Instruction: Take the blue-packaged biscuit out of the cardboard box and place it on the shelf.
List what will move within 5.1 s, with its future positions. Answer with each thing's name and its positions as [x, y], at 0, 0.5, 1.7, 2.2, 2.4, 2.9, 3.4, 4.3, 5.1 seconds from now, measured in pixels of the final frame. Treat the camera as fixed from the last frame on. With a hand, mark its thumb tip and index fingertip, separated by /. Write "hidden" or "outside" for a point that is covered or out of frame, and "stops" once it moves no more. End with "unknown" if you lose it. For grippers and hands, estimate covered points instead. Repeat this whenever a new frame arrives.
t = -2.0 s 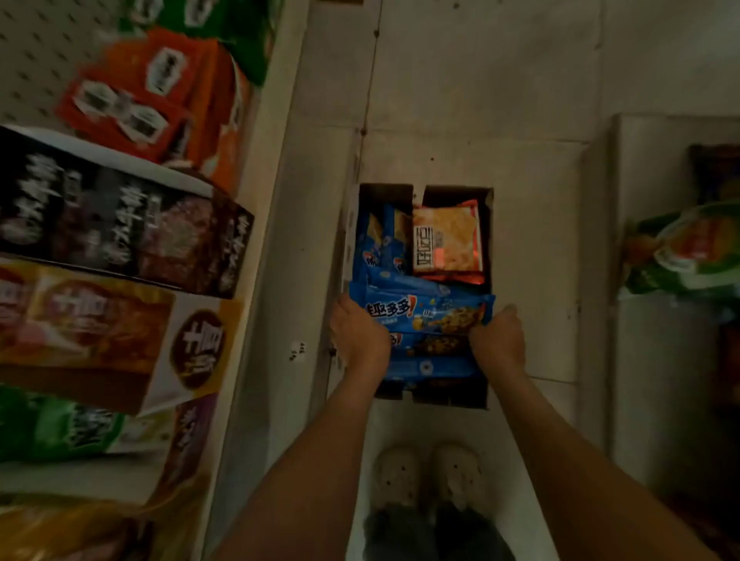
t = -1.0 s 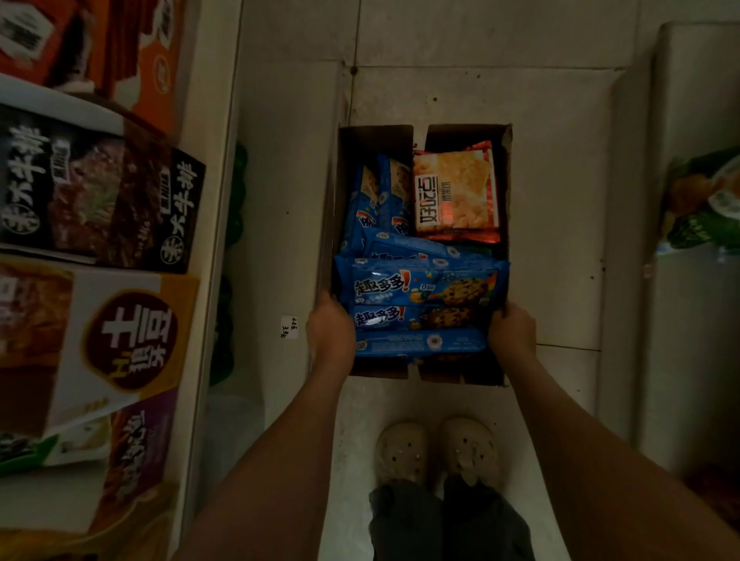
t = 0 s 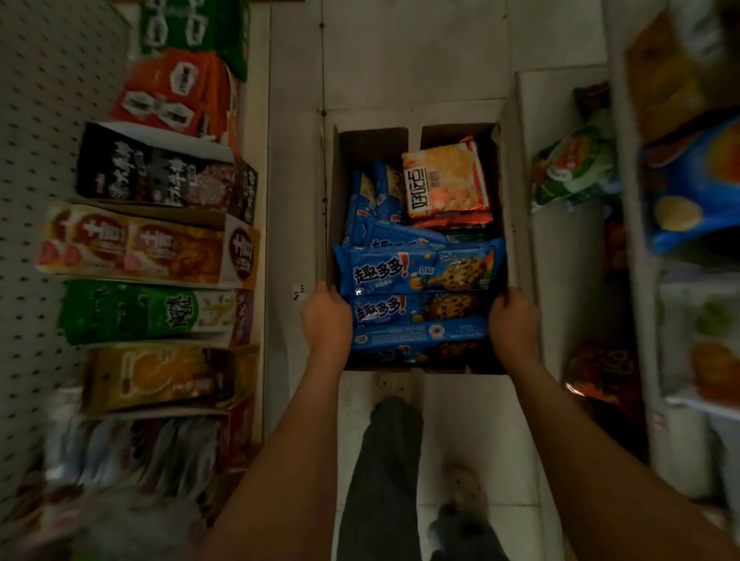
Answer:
open cardboard box: [421, 249] outside outside outside outside outside outside outside outside
blue biscuit pack with colorful-chip cookie: [421, 268] [421, 268] [421, 268] [421, 268] [421, 268] [421, 268] [421, 268] outside outside
left hand: [328, 287]/[333, 293] [340, 542]/[333, 523] outside outside outside outside outside outside outside
right hand: [506, 296]/[501, 299] [603, 533]/[588, 516] outside outside outside outside outside outside outside

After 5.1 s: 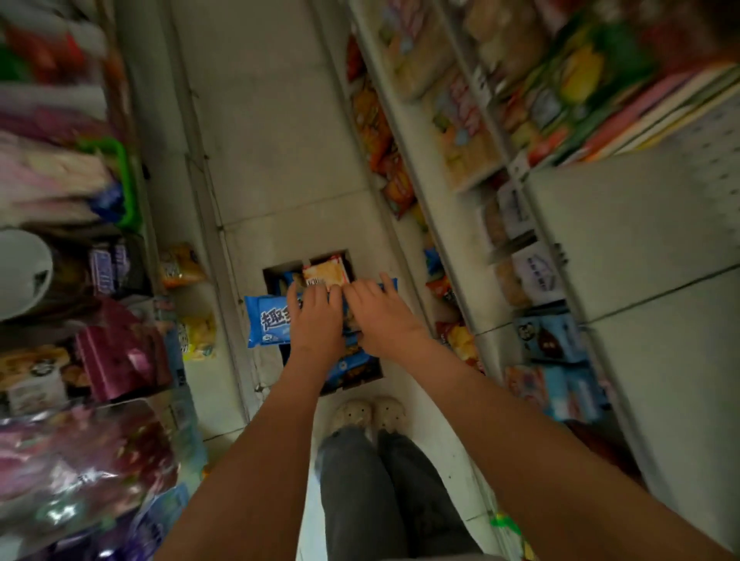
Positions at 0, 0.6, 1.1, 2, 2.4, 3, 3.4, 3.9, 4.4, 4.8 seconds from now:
blue biscuit pack with colorful-chip cookie: [318, 315] [429, 263] [602, 288] [641, 256] [666, 246] [702, 217] [730, 208] outside stops
left hand: [338, 347]/[327, 303] [469, 311]/[498, 229] [605, 252]/[496, 233] [610, 257]/[603, 261] unknown
right hand: [358, 331]/[342, 282] [477, 329]/[503, 252] [619, 361]/[694, 296] [643, 318]/[691, 286] [650, 292]/[693, 265] [687, 267]/[739, 243] [731, 247]/outside [735, 247]/outside [475, 217]/[483, 186] [350, 316]/[353, 295]

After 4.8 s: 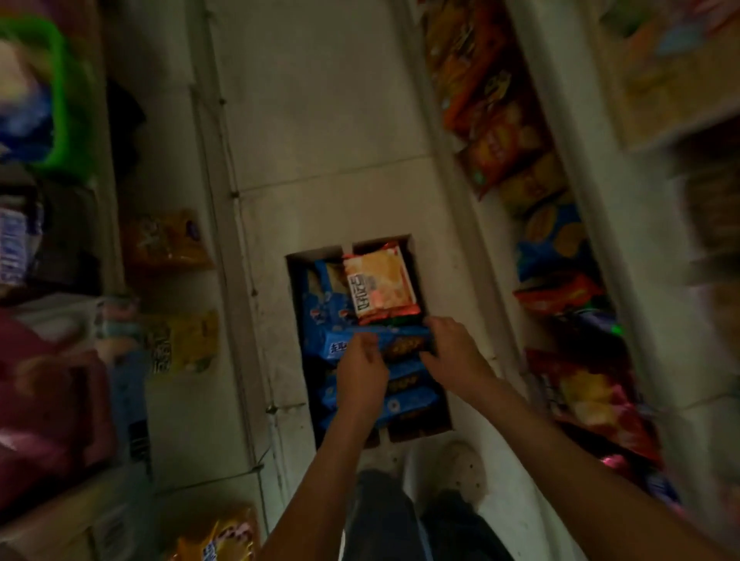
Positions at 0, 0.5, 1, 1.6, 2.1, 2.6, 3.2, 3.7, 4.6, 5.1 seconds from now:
blue and brown biscuit pack: [379, 344] [372, 344] [376, 346] [632, 270] hidden hidden outside outside hidden hidden
left hand: [372, 343]/[379, 339] [372, 374]/[367, 360] [363, 370]/[367, 366] [545, 235]/[547, 235] unknown
right hand: [420, 349]/[424, 314] [386, 349]/[386, 325] [390, 349]/[387, 331] [673, 231]/[629, 215] unknown

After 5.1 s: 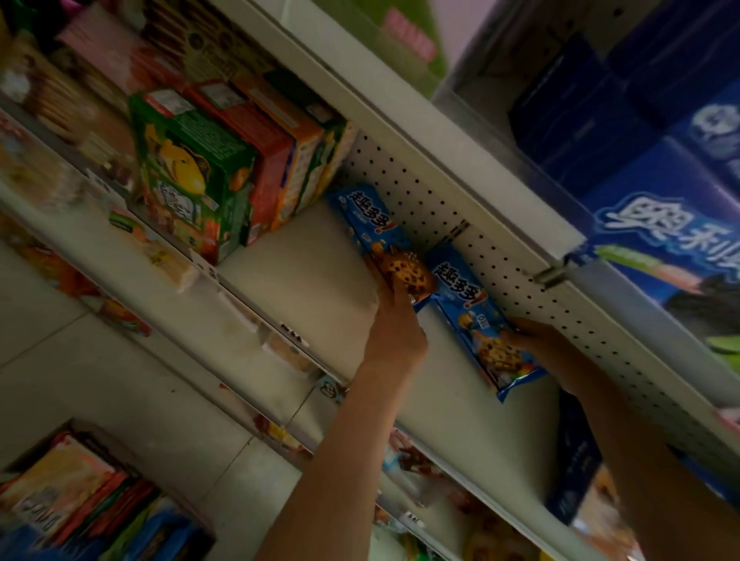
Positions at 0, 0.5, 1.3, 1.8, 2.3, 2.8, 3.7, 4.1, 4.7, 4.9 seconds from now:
blue biscuit pack with colorful-chip cookie: [453, 286] [485, 329] [510, 362] stops
blue and brown biscuit pack: [376, 244] [381, 247] [375, 235] [386, 239] [385, 225] [388, 220] hidden hidden hidden hidden

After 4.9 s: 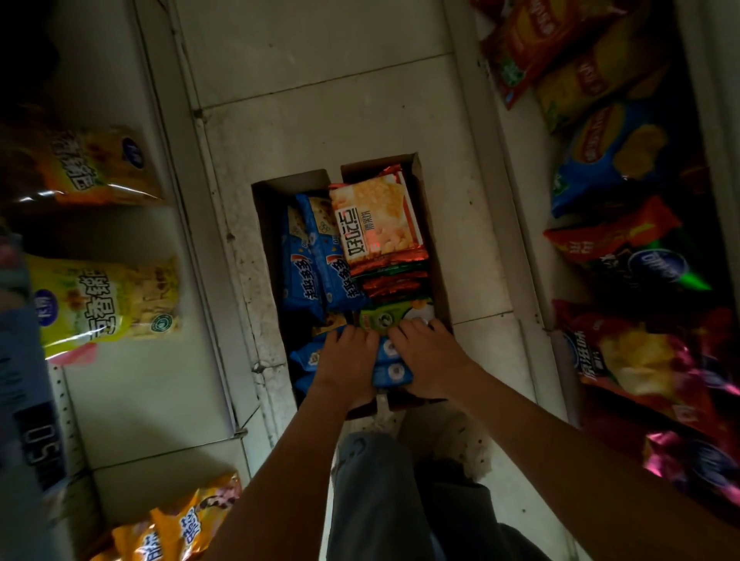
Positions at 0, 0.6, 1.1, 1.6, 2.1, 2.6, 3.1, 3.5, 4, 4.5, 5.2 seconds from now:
blue and brown biscuit pack: [372, 375] outside hidden hidden hidden hidden hidden hidden hidden hidden hidden
blue and brown biscuit pack: [368, 349] [462, 391] hidden hidden hidden hidden hidden hidden hidden hidden hidden
left hand: [382, 377]/[374, 330] [475, 530]/[446, 295] unknown
right hand: [403, 375]/[388, 331] [551, 463]/[490, 235] unknown

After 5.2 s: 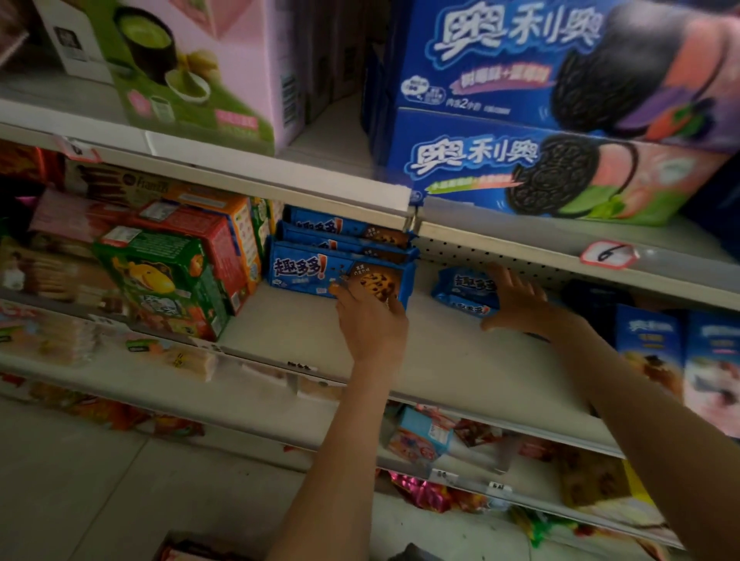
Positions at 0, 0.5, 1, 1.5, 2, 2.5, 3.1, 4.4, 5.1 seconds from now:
blue biscuit pack with colorful-chip cookie: [491, 297] [476, 322] [349, 304] [336, 300] [342, 296] stops
left hand: [391, 294]/[348, 274] [434, 311]/[409, 303] [281, 297]/[268, 290] [315, 287]/[256, 287] [317, 292]/[267, 275] [292, 345]/[280, 332] outside outside outside
right hand: [480, 328]/[492, 267] [469, 351]/[467, 304] [408, 318]/[442, 278] [386, 320]/[400, 296] [384, 316]/[394, 294] [316, 385]/[325, 362] outside outside outside/[108, 506]

